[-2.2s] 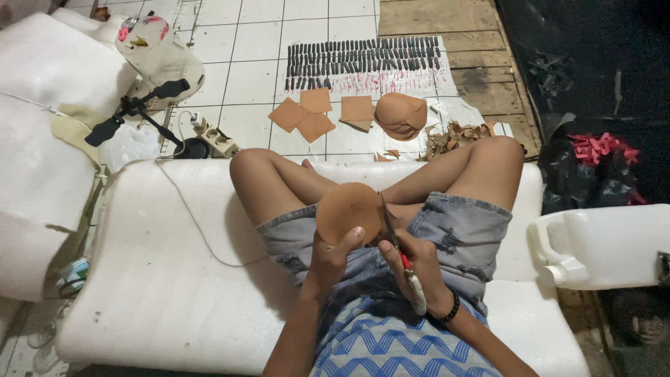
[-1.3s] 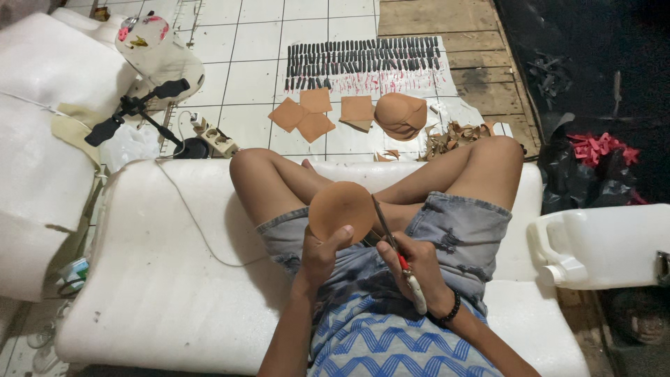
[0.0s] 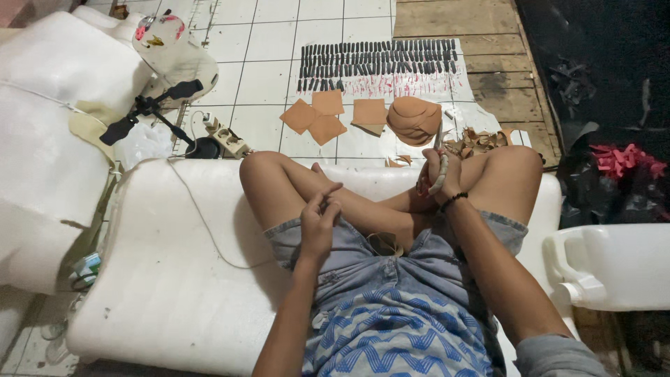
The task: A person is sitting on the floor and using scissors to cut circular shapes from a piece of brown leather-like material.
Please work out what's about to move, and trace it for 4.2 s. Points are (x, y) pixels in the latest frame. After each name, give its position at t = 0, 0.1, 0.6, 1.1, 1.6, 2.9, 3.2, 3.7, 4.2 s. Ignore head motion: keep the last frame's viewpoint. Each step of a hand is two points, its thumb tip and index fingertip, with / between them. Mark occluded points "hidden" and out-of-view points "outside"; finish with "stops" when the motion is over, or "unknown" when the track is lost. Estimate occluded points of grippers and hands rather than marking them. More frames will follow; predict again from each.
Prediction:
red-handled scissors: (435, 168) (431, 164) (421, 137) (421, 129) (412, 136) (417, 153) (398, 138) (397, 144) (396, 145)
stack of brown and tan leather squares: (368, 114) (368, 114) (368, 114) (370, 113) (324, 118) (287, 199) stops
brown leather square with traced circle: (298, 116) (298, 116) (298, 116) (298, 116) (298, 116) (300, 115) (295, 117) (299, 127) (321, 114)
left hand: (338, 206)/(339, 186) (336, 188)/(339, 169) (349, 140)/(346, 126) (357, 133)/(368, 116) (305, 121)/(315, 108) (289, 111)/(294, 89) (318, 131)/(322, 94) (319, 121)/(314, 100) (328, 99)/(319, 102)
right hand: (427, 155)/(429, 161) (421, 155)/(423, 152) (405, 128)/(412, 150) (403, 122)/(408, 144) (395, 134)/(399, 150) (322, 182)/(319, 190) (386, 135)/(386, 142) (385, 141)/(386, 146) (384, 143)/(385, 146)

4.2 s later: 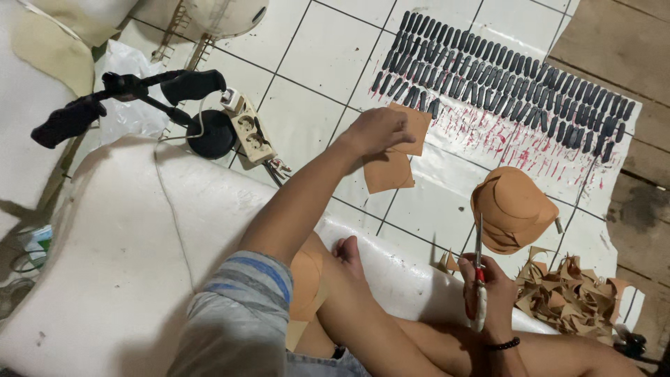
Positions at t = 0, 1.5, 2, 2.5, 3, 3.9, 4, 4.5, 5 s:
red-handled scissors: (478, 274) (477, 276) (475, 276) (474, 274) (472, 276) (460, 269) (461, 272) (480, 337) outside
brown leather square with traced circle: (392, 134) (393, 147) (381, 155) (378, 160) (383, 170) (309, 192) (281, 214) (290, 234) (295, 236)
brown leather square: (411, 129) (407, 150) (391, 165) (390, 170) (396, 177) (311, 235) (275, 261) (270, 280) (271, 282)
brown leather square: (388, 173) (388, 173) (388, 173) (388, 173) (388, 173) (306, 250) (272, 283) (287, 283) (293, 277)
small black stick: hidden (429, 114) (408, 120) (410, 120) (403, 121) stops
left hand: (414, 140)/(399, 135) (405, 140)/(409, 132) (400, 137)/(392, 111) (392, 140)/(412, 121) (386, 192)/(402, 156) (316, 244)/(301, 208) (270, 272)/(254, 234) (272, 291)/(221, 244) (270, 287)/(241, 273)
right hand: (463, 260)/(462, 261) (461, 263)/(460, 267) (461, 265)/(459, 266) (459, 264)/(458, 264) (458, 266)/(459, 267) (444, 261)/(451, 256) (444, 265)/(453, 258) (460, 320)/(459, 322) outside

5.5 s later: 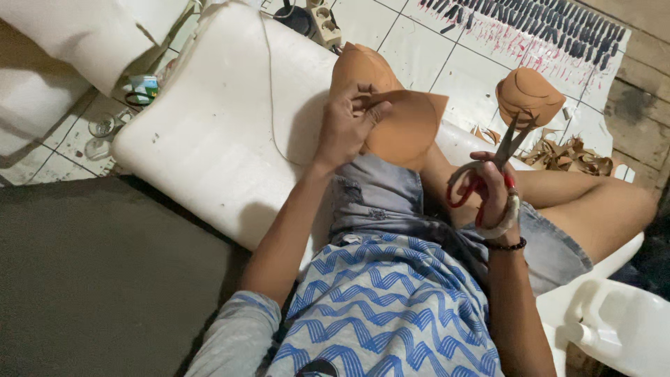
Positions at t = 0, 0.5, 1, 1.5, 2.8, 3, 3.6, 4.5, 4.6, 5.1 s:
red-handled scissors: (498, 174) (518, 206) (533, 227) (484, 243) (476, 246) (482, 241) (478, 241) (479, 245) stops
brown leather square with traced circle: (403, 128) (462, 181) (468, 187) (458, 180) (452, 169) (475, 164) (455, 178) stops
left hand: (390, 104)/(379, 94) (466, 176)/(461, 161) (465, 177)/(452, 192) (457, 172)/(451, 194) (442, 154)/(435, 162) (459, 191)/(461, 148) (464, 188)/(465, 166) (457, 195)/(462, 173) (456, 194)/(459, 176) (456, 195)/(461, 181)
right hand: (488, 163)/(473, 154) (494, 187)/(498, 184) (519, 208)/(515, 192) (467, 222)/(467, 229) (464, 225)/(463, 227) (474, 219)/(469, 219) (470, 222)/(467, 229) (467, 223)/(464, 229) stops

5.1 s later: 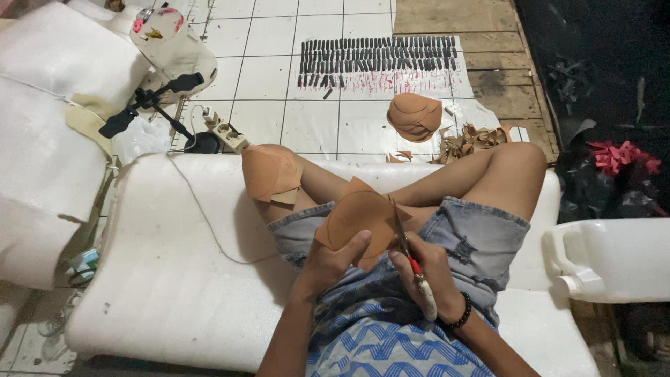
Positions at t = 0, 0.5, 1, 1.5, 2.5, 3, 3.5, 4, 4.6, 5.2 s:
red-handled scissors: (414, 263) (414, 263) (415, 262) (412, 265) (425, 242) (413, 258) stops
brown leather square with traced circle: (361, 221) (361, 222) (361, 223) (354, 225) (377, 219) (357, 217) (355, 218) (356, 219) stops
left hand: (367, 232)/(368, 217) (364, 233)/(364, 216) (367, 234)/(365, 210) (359, 234)/(360, 211) (395, 238)/(393, 217) (368, 222)/(360, 210) (365, 222)/(358, 212) (368, 223)/(361, 216) (375, 227)/(366, 222) (367, 224)/(363, 218)
right hand: (393, 251)/(394, 253) (394, 250)/(393, 254) (395, 253)/(403, 259) (393, 255)/(394, 259) (410, 229)/(406, 238) (390, 244)/(390, 250) (388, 245)/(381, 247) (389, 248)/(383, 248) (394, 245)/(391, 255) (395, 245)/(394, 255)

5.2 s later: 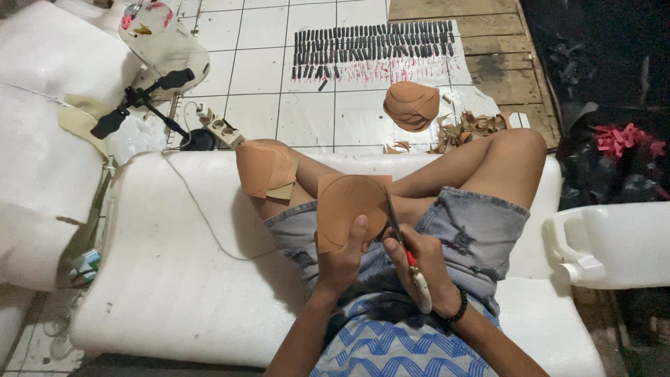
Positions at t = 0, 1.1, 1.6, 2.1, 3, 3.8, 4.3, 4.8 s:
brown leather square with traced circle: (353, 212) (356, 214) (352, 210) (353, 211) (353, 212) (346, 214) (341, 216) (339, 216)
left hand: (360, 218)/(356, 212) (374, 225)/(372, 210) (367, 224)/(359, 203) (366, 229)/(365, 209) (362, 234)/(362, 217) (355, 235)/(355, 215) (349, 234)/(350, 211) (344, 234)/(343, 211)

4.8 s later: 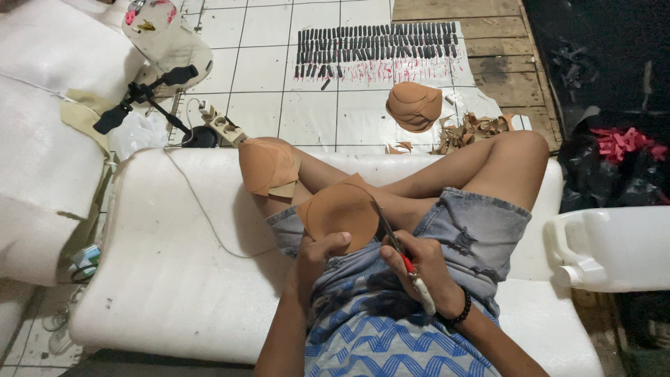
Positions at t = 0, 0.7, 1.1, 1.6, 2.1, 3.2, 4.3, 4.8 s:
brown leather square with traced circle: (341, 215) (355, 207) (347, 206) (358, 212) (357, 212) (358, 210) (356, 198) (357, 206)
left hand: (347, 233)/(346, 210) (358, 219)/(358, 203) (352, 219)/(351, 200) (361, 223)/(365, 206) (360, 221)/(365, 208) (360, 220)/(359, 199) (368, 225)/(366, 202) (369, 224)/(363, 198)
right hand: (383, 248)/(387, 256) (392, 240)/(395, 248) (391, 248)/(383, 247) (393, 239)/(395, 254) (396, 237)/(390, 245) (391, 237)/(391, 244) (384, 235)/(384, 239) (392, 235)/(386, 236)

